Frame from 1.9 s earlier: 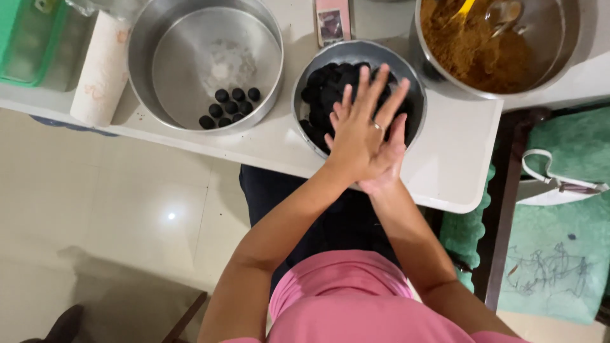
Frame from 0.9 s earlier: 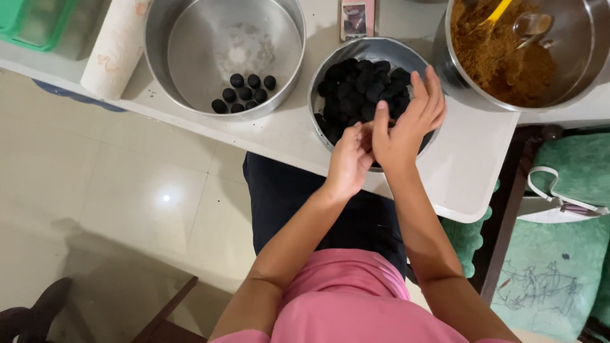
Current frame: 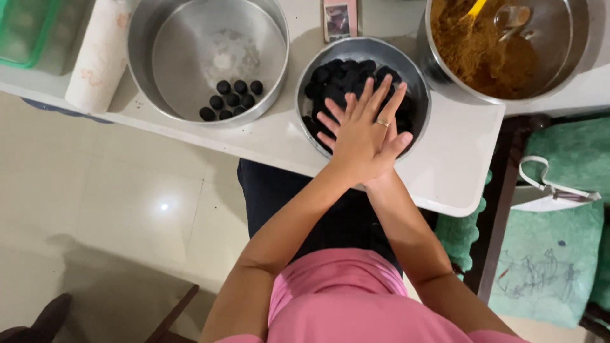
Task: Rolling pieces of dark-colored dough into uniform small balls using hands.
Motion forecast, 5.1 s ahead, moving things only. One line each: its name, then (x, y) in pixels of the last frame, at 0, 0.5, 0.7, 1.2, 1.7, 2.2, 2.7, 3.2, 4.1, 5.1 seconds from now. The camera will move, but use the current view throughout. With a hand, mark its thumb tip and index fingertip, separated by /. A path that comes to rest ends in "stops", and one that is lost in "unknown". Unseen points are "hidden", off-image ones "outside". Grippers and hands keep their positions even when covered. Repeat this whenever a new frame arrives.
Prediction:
dark dough ball: (386, 127) (378, 121) (363, 124) (334, 129) hidden hidden hidden hidden hidden (376, 132)
left hand: (417, 137)/(406, 87) (385, 126)/(383, 84) (375, 112)/(378, 79) (324, 101)/(333, 115) (402, 147)/(405, 101) (418, 171)/(419, 104) (420, 169)/(430, 104) (413, 135)/(403, 88) (417, 147)/(415, 79) (391, 105)/(404, 51)
right hand: (392, 114)/(351, 93) (404, 96)/(386, 68) (395, 110)/(368, 85) (421, 117)/(406, 92) (403, 124)/(364, 96) (399, 105)/(339, 94) (410, 120)/(358, 85) (391, 110)/(359, 91) (396, 96)/(342, 83) (386, 101)/(344, 81)

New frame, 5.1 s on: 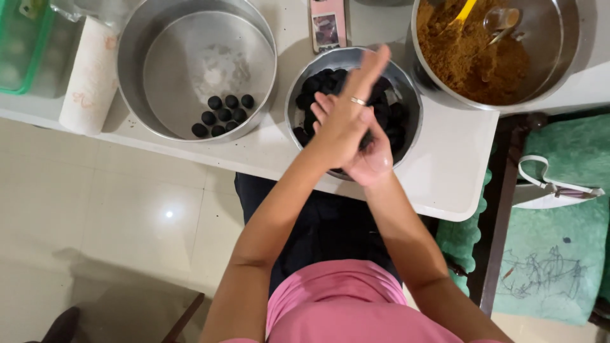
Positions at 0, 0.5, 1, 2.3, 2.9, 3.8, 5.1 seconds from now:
left hand: (375, 115)/(387, 59) (401, 152)/(400, 95) (401, 136)/(399, 86) (401, 142)/(401, 91) (399, 120)/(359, 88) (403, 140)/(390, 88) (410, 162)/(402, 95)
right hand: (373, 108)/(331, 91) (394, 112)/(337, 98) (397, 111)/(365, 85) (390, 118)/(358, 87) (378, 117)/(346, 96) (386, 114)/(349, 94) (378, 103)/(331, 91)

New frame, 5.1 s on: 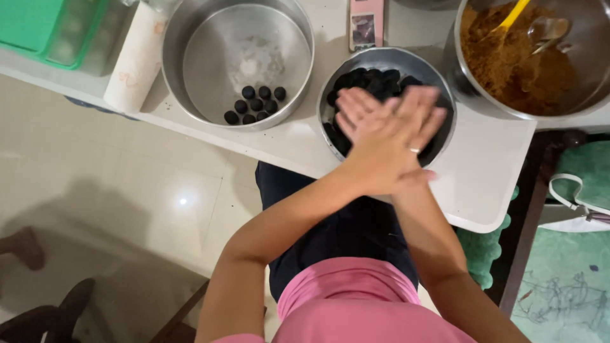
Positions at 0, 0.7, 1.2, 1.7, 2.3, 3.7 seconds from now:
left hand: (430, 163)/(428, 95) (439, 175)/(441, 105) (432, 168)/(443, 103) (425, 164)/(435, 94) (444, 170)/(459, 104) (420, 146)/(424, 96)
right hand: (401, 102)/(354, 88) (385, 106)/(323, 115) (414, 108)/(357, 98) (405, 132)/(389, 100) (415, 129)/(382, 93) (425, 119)/(366, 96)

